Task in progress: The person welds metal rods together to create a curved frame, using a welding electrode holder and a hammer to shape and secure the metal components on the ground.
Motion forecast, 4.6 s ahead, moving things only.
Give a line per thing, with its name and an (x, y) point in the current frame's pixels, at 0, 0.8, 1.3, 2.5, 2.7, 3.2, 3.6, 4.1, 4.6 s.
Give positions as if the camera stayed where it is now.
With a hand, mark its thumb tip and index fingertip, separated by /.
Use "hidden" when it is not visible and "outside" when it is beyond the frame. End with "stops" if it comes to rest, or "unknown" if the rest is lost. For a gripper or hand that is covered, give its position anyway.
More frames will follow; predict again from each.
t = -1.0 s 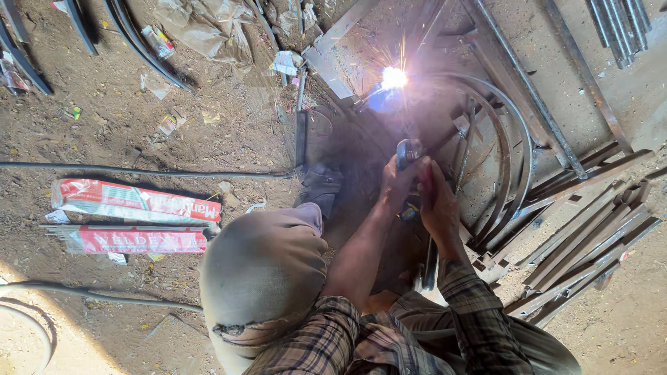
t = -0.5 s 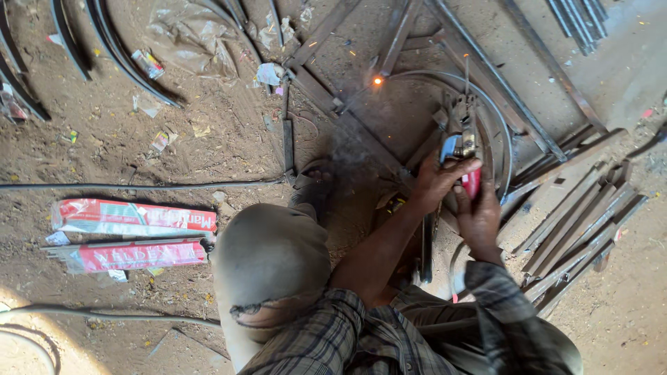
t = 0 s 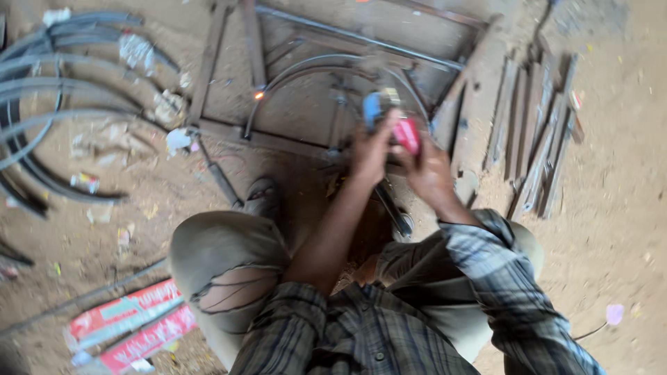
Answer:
red and blue welding electrode holder: (396, 118) (405, 89) (426, 144) (465, 145) stops
left hand: (392, 118)/(391, 113) (403, 80)/(398, 74) (423, 136)/(420, 138) (363, 70)/(363, 54) stops
right hand: (397, 149)/(414, 125) (405, 139)/(446, 99) (426, 176)/(444, 152) (460, 171)/(477, 152) (459, 169)/(478, 148) (460, 171)/(479, 152) (460, 170)/(479, 151) (461, 170)/(480, 152) (461, 171)/(474, 157)

